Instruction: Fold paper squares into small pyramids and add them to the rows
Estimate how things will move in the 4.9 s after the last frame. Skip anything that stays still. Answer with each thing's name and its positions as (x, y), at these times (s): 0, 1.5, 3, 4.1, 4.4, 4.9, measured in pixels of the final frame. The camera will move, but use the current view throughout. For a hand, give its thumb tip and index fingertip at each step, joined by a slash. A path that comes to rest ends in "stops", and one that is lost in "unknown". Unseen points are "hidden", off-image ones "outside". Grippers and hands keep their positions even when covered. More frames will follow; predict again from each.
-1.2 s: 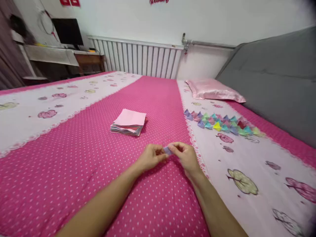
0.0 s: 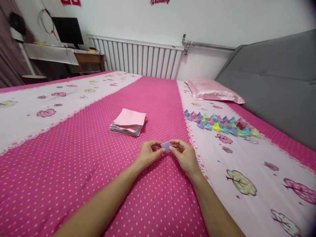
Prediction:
purple paper pyramid: (166, 146) (165, 152) (164, 153) (163, 152) (164, 153) (163, 156)
left hand: (166, 149)/(165, 148) (162, 152)/(164, 152) (155, 150)/(160, 152) (160, 154)/(161, 154) (161, 153)/(162, 154) (162, 154)/(164, 155)
right hand: (170, 147)/(169, 142) (167, 151)/(165, 154) (172, 154)/(167, 154) (165, 154)/(163, 158) (167, 154)/(165, 154) (165, 153)/(163, 152)

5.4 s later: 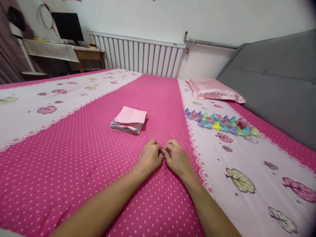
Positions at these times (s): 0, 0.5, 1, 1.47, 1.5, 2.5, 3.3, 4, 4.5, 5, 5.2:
purple paper pyramid: (163, 153) (162, 153) (163, 153) (164, 154) (164, 154) (165, 154) (169, 139) (191, 122) stops
left hand: (160, 152)/(162, 153) (158, 150)/(158, 152) (160, 151)/(160, 153) (162, 152)/(162, 153) (162, 152)/(162, 153) (162, 152)/(164, 152) (157, 138)/(157, 139) stops
right hand: (165, 150)/(163, 151) (165, 150)/(163, 152) (166, 150)/(164, 151) (166, 152)/(165, 153) (167, 153)/(166, 154) (167, 153)/(167, 154) (177, 144)/(173, 144) (195, 124)/(193, 122) (196, 122)/(195, 120) (197, 122)/(199, 118) (192, 120)/(196, 115)

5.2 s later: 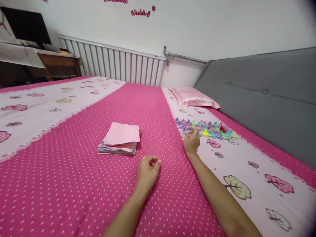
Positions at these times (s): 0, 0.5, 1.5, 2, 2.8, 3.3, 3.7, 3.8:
pink paper square: (122, 133) (122, 133) (124, 136) (154, 155) (156, 161) (158, 161) (166, 173) (168, 179)
left hand: (159, 160)/(158, 161) (160, 163)/(162, 162) (156, 160)/(159, 159) (153, 167)/(155, 158) (141, 204)/(140, 188) (142, 200)/(140, 187) (141, 200)/(140, 188) (139, 202)/(138, 190)
right hand: (188, 132)/(191, 127) (154, 143)/(152, 137) (142, 143)/(138, 142) (178, 169)/(174, 167) (183, 178)/(175, 174) (186, 176)/(178, 173) (198, 194)/(189, 189) (203, 207)/(193, 201)

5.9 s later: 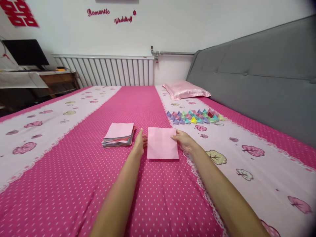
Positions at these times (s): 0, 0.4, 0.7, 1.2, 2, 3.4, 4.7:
pink paper square: (162, 143) (163, 142) (163, 141) (161, 141) (162, 136) (162, 140) (161, 143)
left hand: (144, 129)/(151, 136) (157, 134)/(159, 136) (159, 139)/(160, 138) (157, 139)/(158, 138) (154, 134)/(159, 134) (153, 140)/(149, 133) (166, 151)/(155, 141)
right hand: (169, 139)/(168, 133) (170, 134)/(171, 130) (174, 130)/(173, 125) (172, 141)/(167, 138) (170, 137)/(168, 137) (170, 139)/(173, 134) (162, 147)/(163, 140)

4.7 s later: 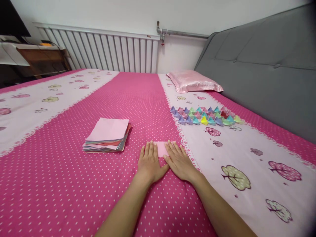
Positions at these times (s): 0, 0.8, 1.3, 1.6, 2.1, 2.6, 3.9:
pink paper square: (162, 149) (163, 146) (165, 135) (157, 143) (156, 141) (159, 139) (161, 139)
left hand: (169, 162)/(155, 145) (154, 151)/(144, 140) (158, 144)/(157, 144) (155, 139)/(159, 137) (156, 141)/(160, 138) (166, 149)/(168, 143) (167, 147)/(167, 150)
right hand: (164, 156)/(165, 144) (175, 153)/(172, 140) (183, 144)/(175, 137) (174, 149)/(164, 147) (171, 150)/(165, 148) (170, 147)/(173, 147) (171, 148)/(177, 138)

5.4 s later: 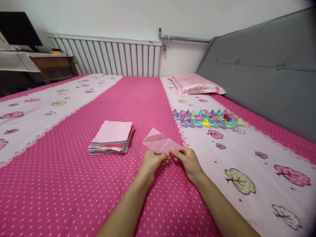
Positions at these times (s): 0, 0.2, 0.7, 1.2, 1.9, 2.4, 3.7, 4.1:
pink paper square: (161, 143) (160, 143) (169, 136) (160, 140) (169, 145) (166, 148) (168, 144) (165, 141)
left hand: (170, 154)/(170, 154) (169, 154)/(169, 154) (156, 148)/(157, 150) (166, 146)/(165, 146) (163, 151)/(164, 136) (162, 144)/(164, 143) (171, 153)/(171, 151) (169, 150)/(168, 153)
right hand: (171, 151)/(170, 150) (170, 152)/(169, 151) (178, 145)/(179, 149) (172, 149)/(171, 149) (178, 152)/(171, 147) (174, 153)/(169, 151) (173, 149)/(180, 143) (174, 148)/(177, 142)

